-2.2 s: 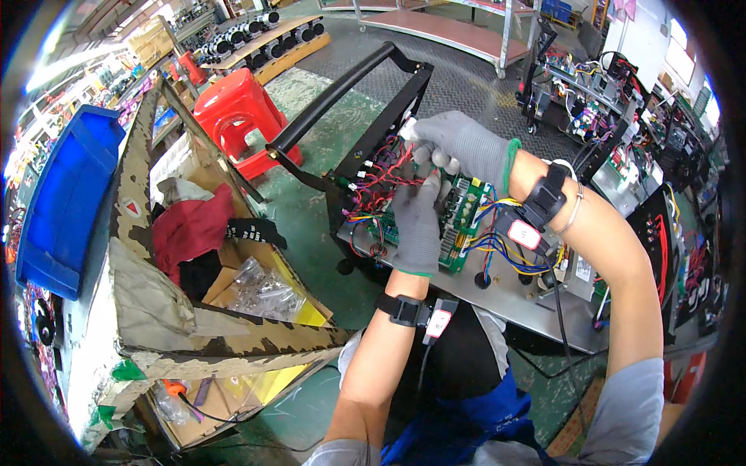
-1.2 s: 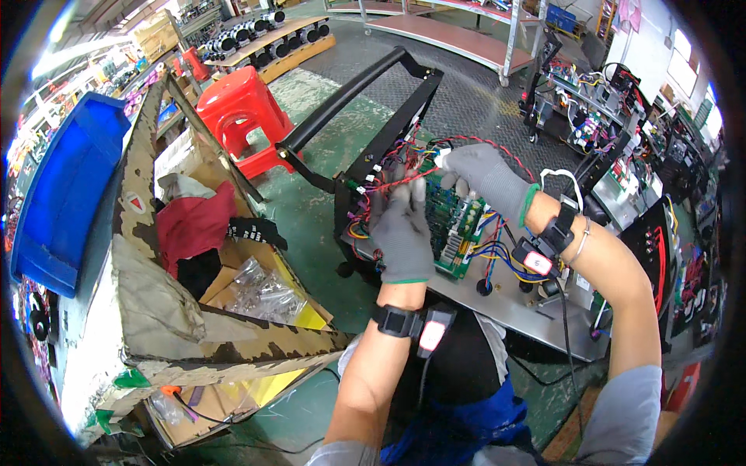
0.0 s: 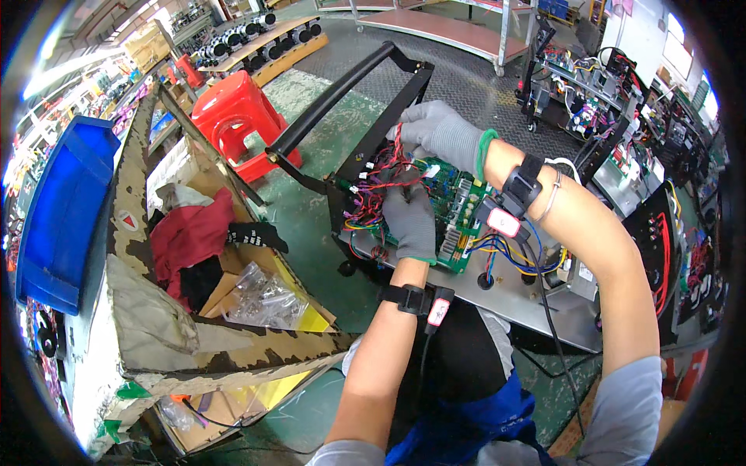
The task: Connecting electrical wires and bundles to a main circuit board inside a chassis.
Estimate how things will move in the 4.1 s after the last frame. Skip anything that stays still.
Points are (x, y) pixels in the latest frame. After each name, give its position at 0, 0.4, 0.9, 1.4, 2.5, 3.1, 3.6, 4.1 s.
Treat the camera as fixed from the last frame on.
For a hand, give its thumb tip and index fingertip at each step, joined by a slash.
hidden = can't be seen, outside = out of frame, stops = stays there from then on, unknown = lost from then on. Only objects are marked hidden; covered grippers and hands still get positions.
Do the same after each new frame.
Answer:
long red-black twisted wire with white connector: (399, 146) (405, 155) (397, 165) (397, 171) (398, 158) (401, 158) (432, 120) (442, 151)
left hand: (415, 185)/(412, 177) (417, 176)/(417, 174) (400, 196)/(403, 194) (398, 198)/(404, 195) (417, 182)/(416, 180) (420, 181)/(420, 180) (423, 182)/(421, 186) (417, 169)/(412, 166)
right hand: (393, 139)/(392, 136) (427, 160)/(422, 153) (413, 169)/(404, 162) (411, 169)/(409, 166) (409, 170)/(403, 166) (417, 152)/(425, 148) (490, 62)/(490, 57) (438, 140)/(442, 141)

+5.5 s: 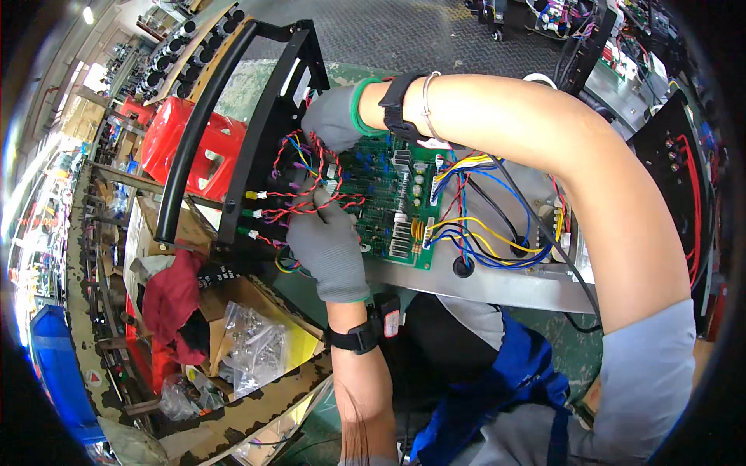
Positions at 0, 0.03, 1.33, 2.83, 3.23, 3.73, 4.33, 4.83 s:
short red-black twisted wire with white connector: (326, 205) (327, 205) (321, 210) (324, 211) (306, 214) (251, 267) stops
long red-black twisted wire with white connector: (319, 163) (320, 163) (327, 161) (335, 166) (339, 145) (322, 159) stops
left hand: (323, 194)/(324, 185) (323, 194)/(324, 185) (324, 191)/(322, 184) (325, 190)/(322, 182) (348, 191)/(330, 181) (296, 241)/(295, 226) (221, 269)/(244, 223) (228, 253)/(249, 221)
right hand: (335, 145)/(335, 140) (333, 144)/(333, 139) (336, 144)/(332, 143) (339, 145)/(327, 147) (341, 137)/(335, 134) (323, 235)/(334, 224) (279, 214)/(300, 207) (276, 211)/(291, 204)

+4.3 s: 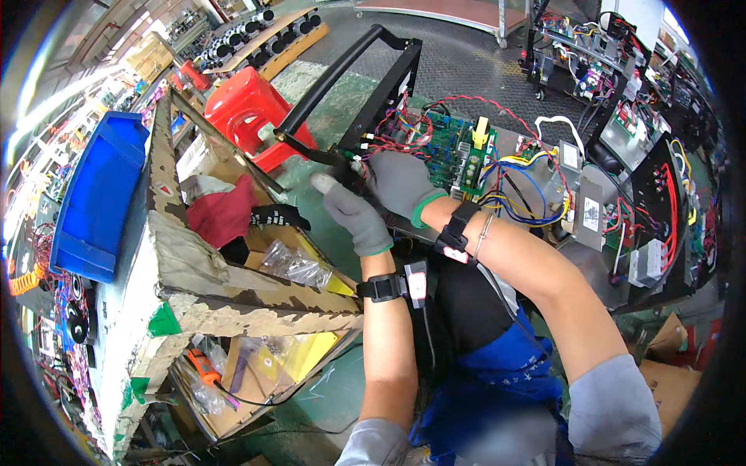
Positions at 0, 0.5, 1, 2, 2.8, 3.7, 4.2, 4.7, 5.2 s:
long red-black twisted wire with white connector: (420, 128) (420, 128) (420, 128) hidden hidden (425, 145) (414, 150) (408, 158) (398, 153)
left hand: (322, 177)/(340, 160) (329, 170)/(344, 160) (332, 170)/(350, 163) (328, 179)/(336, 166) (359, 191)/(327, 176) (336, 182)/(336, 169) (338, 191)/(319, 179) (339, 215)/(316, 196) (329, 199)/(299, 188)
right hand: (363, 167)/(378, 170) (361, 164)/(370, 167) (360, 164)/(373, 166) (404, 174)/(407, 176) (377, 139)/(386, 142) (439, 139)/(433, 129) (404, 149)/(406, 141) (402, 154)/(405, 145) (403, 143)/(410, 142)

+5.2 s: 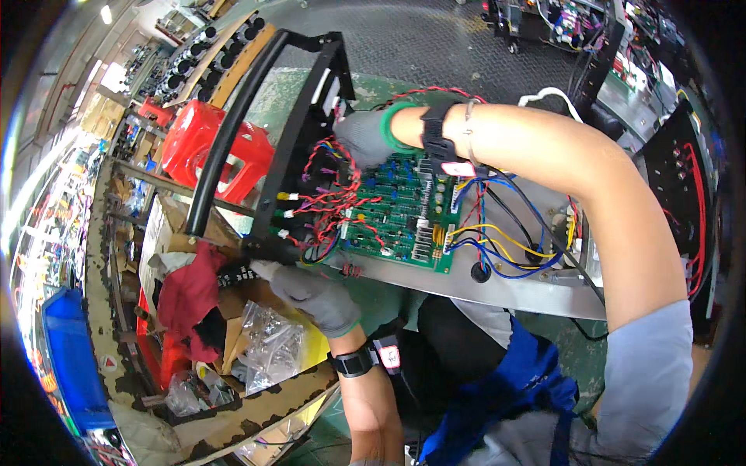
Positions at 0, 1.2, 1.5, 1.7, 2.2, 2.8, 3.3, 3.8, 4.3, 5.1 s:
long red-black twisted wire with white connector: (352, 172) (332, 185) (332, 183) (334, 183) (330, 186) (337, 184) (342, 168) (364, 165) (368, 173) (372, 173)
left hand: (277, 266)/(247, 257) (261, 254)/(244, 241) (260, 256)/(244, 240) (274, 253)/(251, 244) (256, 264)/(241, 242) (265, 262)/(240, 251) (273, 249)/(256, 234) (288, 267)/(251, 258) (315, 270)/(270, 273) (296, 273)/(263, 269)
right hand: (354, 161)/(363, 156) (347, 179)/(348, 169) (345, 179)/(346, 169) (347, 178)/(349, 167) (346, 182)/(348, 170) (341, 175)/(337, 159) (370, 181)/(358, 167) (388, 165)/(364, 165) (381, 173)/(361, 180) (386, 175)/(364, 182)

